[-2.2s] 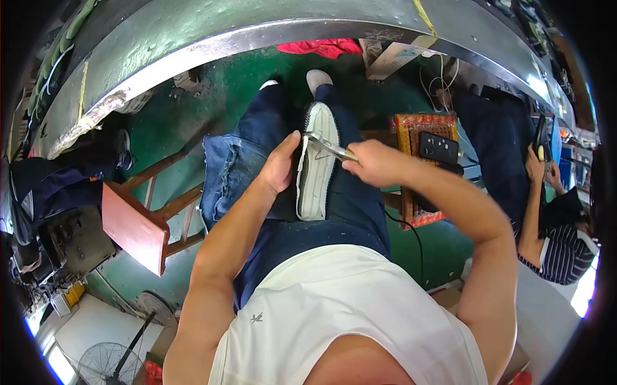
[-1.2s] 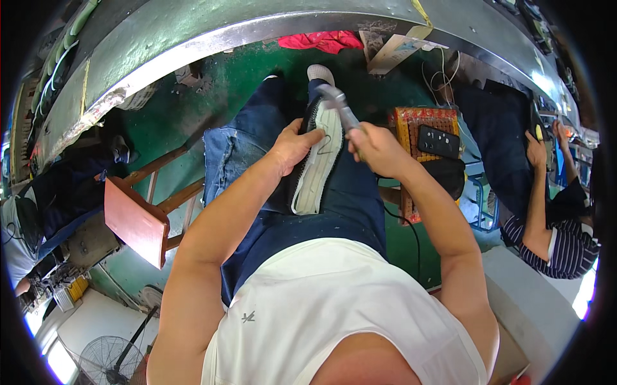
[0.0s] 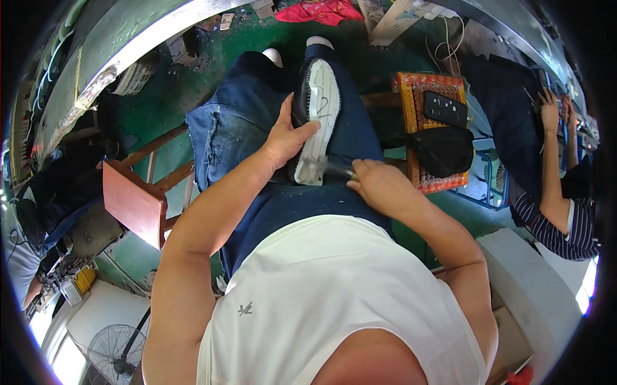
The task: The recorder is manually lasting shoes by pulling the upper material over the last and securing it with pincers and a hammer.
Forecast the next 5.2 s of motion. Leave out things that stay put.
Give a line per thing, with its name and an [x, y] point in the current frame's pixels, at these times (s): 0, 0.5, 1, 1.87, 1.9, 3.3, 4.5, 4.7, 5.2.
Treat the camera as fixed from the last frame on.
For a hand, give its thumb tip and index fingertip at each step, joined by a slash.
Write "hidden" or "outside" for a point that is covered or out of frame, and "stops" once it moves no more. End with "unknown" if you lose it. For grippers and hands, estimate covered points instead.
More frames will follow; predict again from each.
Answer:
metal lasting pincers with hammer head: [337, 170] [344, 175] [375, 81] outside outside outside [378, 108] [372, 110] [318, 113]
black shoe on last with white insole: [317, 122] [318, 125] [299, 119] outside outside outside outside hidden hidden
black shoe on last with white insole: hidden hidden hidden hidden hidden outside [307, 132] [305, 116] [274, 127]
left hand: [320, 125]/[296, 95] [312, 158]/[287, 121] [289, 146]/[278, 115] unknown
right hand: [349, 182]/[361, 173] [359, 184]/[371, 182] [377, 84]/[372, 100] [477, 0]/[490, 5] outside/[489, 4] outside [369, 125]/[367, 127] [365, 136]/[365, 131] [321, 145]/[313, 141]

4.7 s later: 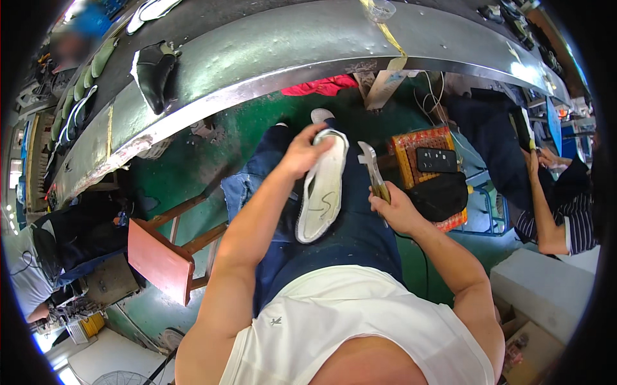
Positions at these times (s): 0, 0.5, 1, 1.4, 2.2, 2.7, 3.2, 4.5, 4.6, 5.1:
metal lasting pincers with hammer head: [375, 175] [333, 185] [328, 185] [338, 179] [357, 175] [348, 203] [339, 209] [336, 162] [336, 162] [357, 178]
black shoe on last with white insole: [322, 187] [302, 198] [298, 201] [300, 200] [314, 191] [321, 197] [331, 196] [323, 186] stops
left hand: [333, 144]/[324, 129] [296, 178]/[291, 139] [294, 173]/[289, 149] [292, 166]/[289, 146] [309, 150]/[312, 141] [313, 214]/[313, 180] [318, 222]/[309, 193] [321, 195]/[324, 171] [323, 201]/[324, 177] [314, 226]/[301, 183]
right hand: [372, 198]/[371, 194] [338, 210]/[331, 207] [338, 205]/[341, 191] [347, 209]/[350, 207] [353, 180]/[341, 188] [359, 220]/[361, 211] [371, 216]/[357, 197] [347, 173]/[355, 171] [345, 174]/[355, 172] [364, 194]/[366, 197]

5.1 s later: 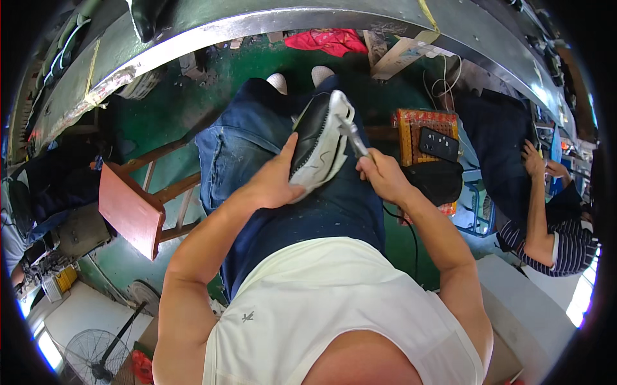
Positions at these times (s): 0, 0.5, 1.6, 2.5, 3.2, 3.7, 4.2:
metal lasting pincers with hammer head: [357, 142] [371, 152] [338, 132] [337, 106] [327, 171] [340, 185] [348, 200]
left hand: [301, 186]/[293, 136] [325, 114]/[314, 104] [312, 130]/[302, 107] [314, 136]/[309, 111] [322, 137]/[317, 119] [320, 160]/[307, 128] [318, 182]/[296, 149]
right hand: [361, 161]/[362, 165] [368, 174]/[367, 171] [343, 154]/[348, 155] [342, 119]/[351, 138] [344, 189]/[346, 173] [354, 203]/[357, 198] [365, 217]/[369, 216]

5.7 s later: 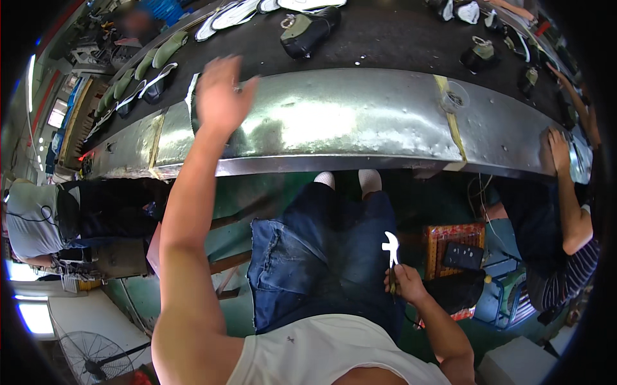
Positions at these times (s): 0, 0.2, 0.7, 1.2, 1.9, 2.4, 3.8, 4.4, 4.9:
metal lasting pincers with hammer head: [392, 258] [388, 258] [394, 263] [400, 268] [348, 266] [351, 244] [366, 317] stops
black shoe on last with white insole: [201, 104] [208, 99] [282, 202] [361, 272] [329, 264] [335, 259] [354, 283] [364, 241] [352, 257]
left hand: [257, 79]/[239, 58] [206, 129]/[183, 121] [262, 249]/[264, 228] [391, 259]/[377, 227] [324, 261]/[323, 222] [323, 235]/[325, 213] [335, 280]/[343, 253] [357, 280]/[342, 221] [348, 286]/[341, 246]
right hand: [397, 265]/[387, 275] [391, 265]/[382, 275] [393, 267]/[385, 275] [398, 272]/[391, 280] [348, 291]/[345, 283] [350, 266]/[352, 263] [367, 279]/[353, 285] [373, 254]/[360, 271] [362, 255]/[363, 238]

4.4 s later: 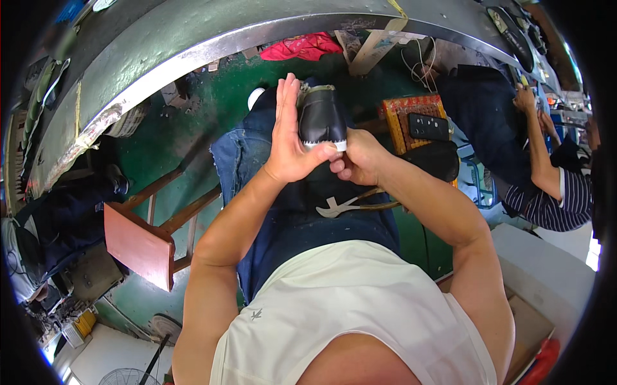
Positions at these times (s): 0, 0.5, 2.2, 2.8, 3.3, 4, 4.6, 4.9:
metal lasting pincers with hammer head: [353, 204] [353, 204] [380, 153] [347, 168] [328, 180] [347, 127] [328, 159] [367, 147]
black shoe on last with white insole: [321, 118] [310, 128] [311, 160] [319, 160] [318, 156] [313, 156] [318, 155] [316, 142]
left hand: [330, 140]/[291, 80] [322, 157]/[298, 105] [308, 127]/[297, 129] [303, 195]/[303, 151] [283, 148]/[299, 149] [311, 161]/[313, 133] [308, 179]/[289, 151] [291, 184]/[280, 130]
right hand: [336, 124]/[328, 144] [326, 115]/[321, 98] [378, 165]/[373, 170] [366, 183]/[356, 163] [349, 198]/[352, 184] [355, 147]/[356, 143] [342, 168]/[348, 165] [368, 158]/[362, 165]

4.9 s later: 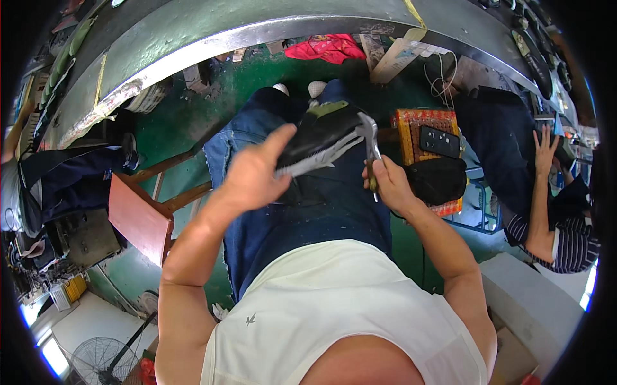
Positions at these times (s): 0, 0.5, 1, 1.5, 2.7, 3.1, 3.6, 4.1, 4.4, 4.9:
metal lasting pincers with hammer head: [372, 152] [364, 156] [343, 155] [352, 143] [343, 128] [342, 165] [352, 175] [354, 189] [353, 187] [342, 160]
black shoe on last with white insole: [320, 141] [316, 154] [316, 152] [326, 154] [323, 158] [322, 157] [325, 157] [328, 155] [328, 155] [320, 156]
left hand: [291, 178]/[288, 124] [313, 145]/[314, 119] [303, 138]/[303, 135] [316, 134]/[306, 142] [335, 134]/[324, 129] [334, 133]/[322, 128] [330, 147]/[321, 128] [327, 159]/[309, 126] [323, 169]/[303, 138] [314, 184]/[291, 150]
right hand: [371, 164]/[365, 170] [363, 172]/[365, 174] [353, 176]/[359, 176] [361, 162]/[370, 165] [352, 139]/[358, 147] [359, 179]/[363, 170] [361, 190]/[363, 184] [363, 207]/[368, 210] [365, 205]/[371, 205] [348, 175]/[360, 178]

